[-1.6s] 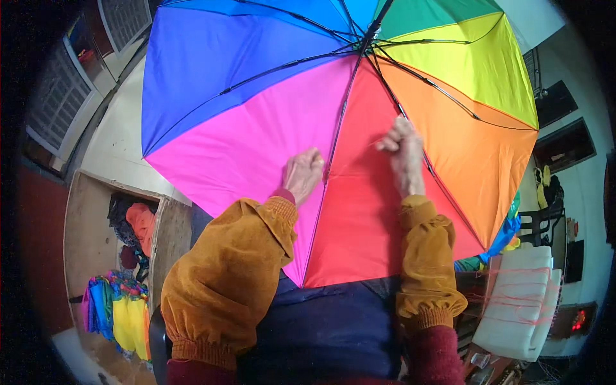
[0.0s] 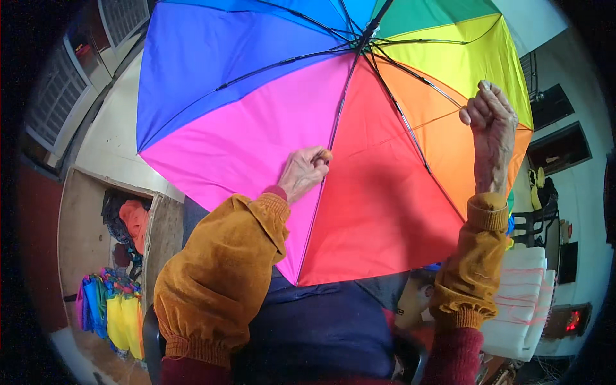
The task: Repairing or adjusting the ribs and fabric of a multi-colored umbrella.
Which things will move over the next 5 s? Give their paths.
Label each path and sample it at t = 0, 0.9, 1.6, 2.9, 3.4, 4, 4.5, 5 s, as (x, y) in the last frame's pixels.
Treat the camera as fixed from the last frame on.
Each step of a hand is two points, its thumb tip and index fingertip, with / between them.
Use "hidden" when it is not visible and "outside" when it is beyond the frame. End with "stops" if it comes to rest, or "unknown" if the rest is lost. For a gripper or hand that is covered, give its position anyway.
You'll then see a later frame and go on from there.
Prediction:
black thread snips: hidden (302, 145) (294, 145) (300, 149) (311, 162) (308, 164) (313, 165) (351, 121)
sewing needle with red thread: (480, 84) hidden (327, 149) (431, 68) (460, 67) (457, 30) (462, 37) (412, 80)
left hand: (325, 166)/(323, 167) (319, 153)/(316, 155) (314, 149)/(310, 151) (316, 160)/(314, 158) (321, 166)/(317, 165) (316, 166)/(311, 164) (319, 167)/(315, 165) (380, 127)/(377, 130)
right hand: (485, 85)/(481, 87) (414, 108)/(410, 111) (324, 161)/(327, 161) (432, 67)/(430, 79) (461, 64)/(459, 74) (454, 28)/(461, 50) (464, 34)/(470, 58) (416, 80)/(410, 89)

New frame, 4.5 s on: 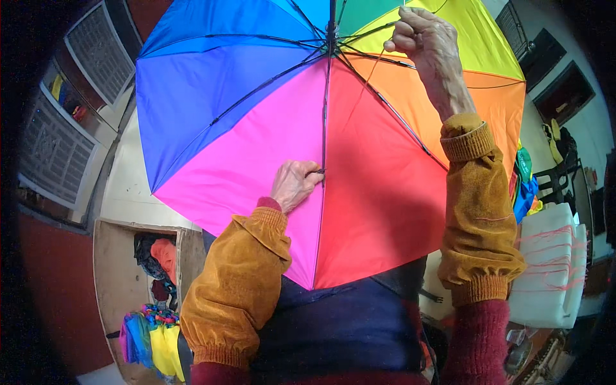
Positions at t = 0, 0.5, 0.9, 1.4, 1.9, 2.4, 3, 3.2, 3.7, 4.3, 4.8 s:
black thread snips: (314, 172) (325, 125) (313, 121) (357, 161) (321, 162) (323, 166) (331, 175) (318, 170) (308, 212) (217, 182) (182, 209)
sewing needle with red thread: (402, 8) (367, 69) (458, 103) (466, 121) (486, 147) (493, 154) (496, 149) (495, 148) (488, 148) (459, 131) (411, 115)
left hand: (320, 174)/(316, 172) (352, 123)/(353, 126) (347, 124)/(349, 128) (384, 172)/(378, 177) (341, 176)/(335, 176) (342, 179)/(337, 181) (339, 187)/(334, 192) (331, 186)/(326, 192) (321, 226)/(310, 232) (237, 190)/(238, 199) (198, 211)/(197, 219)
right hand: (404, 4)/(418, 25) (371, 67)/(369, 78) (459, 107)/(456, 112) (467, 121)/(466, 127) (487, 148)/(486, 155) (497, 152)/(493, 155) (497, 150)/(494, 150) (497, 150)/(493, 150) (489, 149)/(486, 151) (460, 131)/(455, 135) (416, 114)/(411, 118)

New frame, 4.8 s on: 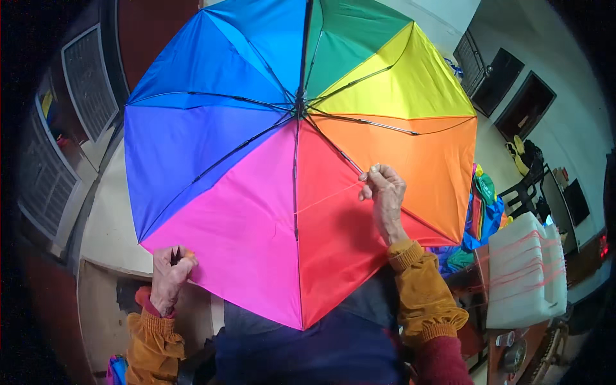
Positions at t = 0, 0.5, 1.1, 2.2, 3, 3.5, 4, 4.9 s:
black thread snips: (175, 257) (140, 256) (144, 256) (139, 244) (169, 276) hidden hidden (286, 221)
sewing needle with red thread: (371, 168) (335, 182) (274, 222) (423, 176) (443, 200) (317, 221) (305, 226) (318, 211)
left hand: (190, 259)/(190, 266) (156, 255)/(156, 262) (160, 255)/(157, 262) (151, 240)/(153, 245) (182, 280)/(181, 285) (170, 255)/(172, 262) (299, 236)/(293, 234) (302, 228)/(301, 229)
right hand: (375, 167)/(371, 171) (338, 176)/(335, 181) (271, 230)/(276, 230) (421, 179)/(426, 180) (439, 214)/(434, 208) (320, 230)/(320, 223) (311, 230)/(313, 228) (319, 212)/(322, 215)

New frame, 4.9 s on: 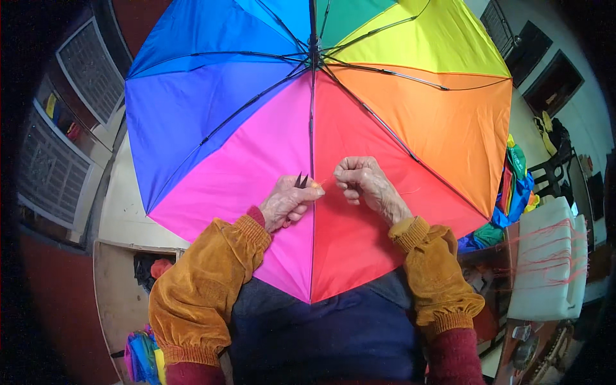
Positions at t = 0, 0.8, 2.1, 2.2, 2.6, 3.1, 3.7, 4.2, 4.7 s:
black thread snips: (300, 184) (293, 179) (278, 172) (277, 172) (251, 154) (311, 175) (289, 186) (310, 177) (299, 143)
sewing needle with red thread: (337, 172) (324, 170) (341, 158) (342, 158) (345, 157) (350, 152) (419, 128) (499, 135) (412, 146)
left hand: (319, 192)/(317, 194) (314, 180)/(316, 186) (297, 180)/(300, 172) (298, 172)/(301, 162) (282, 153)/(282, 151) (336, 183)/(332, 184) (311, 199)/(312, 200) (332, 190)/(328, 193) (306, 144)/(303, 146)
right hand: (337, 174)/(342, 177) (331, 165)/(320, 179) (339, 163)/(338, 167) (340, 162)/(339, 167) (342, 161)/(340, 166) (348, 155)/(347, 160) (420, 124)/(423, 135) (499, 132)/(500, 143) (420, 145)/(418, 150)

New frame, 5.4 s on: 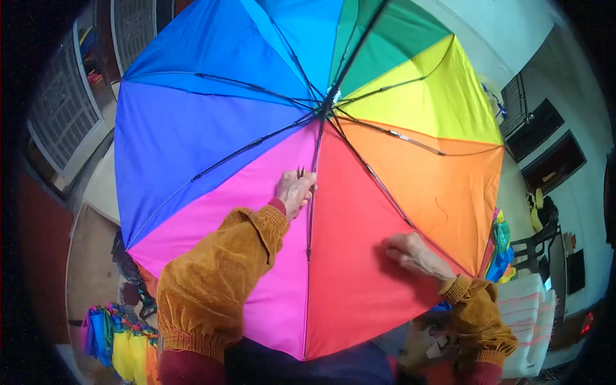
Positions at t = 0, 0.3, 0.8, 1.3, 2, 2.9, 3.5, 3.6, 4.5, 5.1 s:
sewing needle with red thread: (387, 243) (352, 188) (325, 181) (324, 173) (322, 181) (322, 170) (379, 145) (423, 159) (436, 148) (452, 159)
left hand: (314, 180)/(312, 186) (317, 172)/(316, 176) (316, 178)/(314, 178) (315, 169)/(314, 174) (308, 169)/(307, 175) (317, 170)/(312, 174) (317, 171)/(313, 179) (319, 173)/(313, 180) (322, 182)/(313, 186) (318, 175)/(311, 182)
right hand: (389, 247)/(389, 244) (355, 195)/(354, 195) (333, 187)/(335, 186) (330, 184)/(328, 178) (321, 193)/(332, 202) (328, 174)/(330, 172) (383, 154)/(387, 162) (422, 161)/(426, 170) (438, 151)/(437, 156) (455, 162)/(451, 165)

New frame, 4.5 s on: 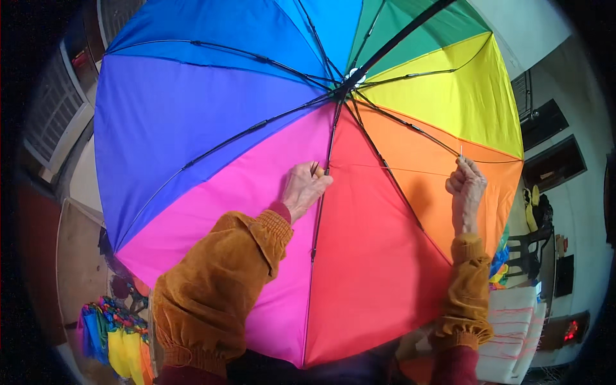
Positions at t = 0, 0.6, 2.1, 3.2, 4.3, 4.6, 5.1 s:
black thread snips: (313, 170) (310, 169) (301, 160) (297, 162) (305, 161) (298, 160) (317, 168)
sewing needle with red thread: (460, 152) (472, 164) (331, 164) (340, 166) (331, 164) (356, 165) (441, 164)
left hand: (331, 176)/(320, 179) (327, 168)/(318, 176) (322, 160)/(320, 165) (316, 161)/(314, 165) (322, 159)/(322, 166) (317, 157)/(316, 164) (330, 178)/(322, 178)
right hand: (462, 156)/(460, 161) (475, 168)/(471, 170) (337, 173)/(336, 170) (348, 164)/(346, 161) (340, 166)/(338, 161) (363, 175)/(363, 171) (439, 162)/(441, 173)

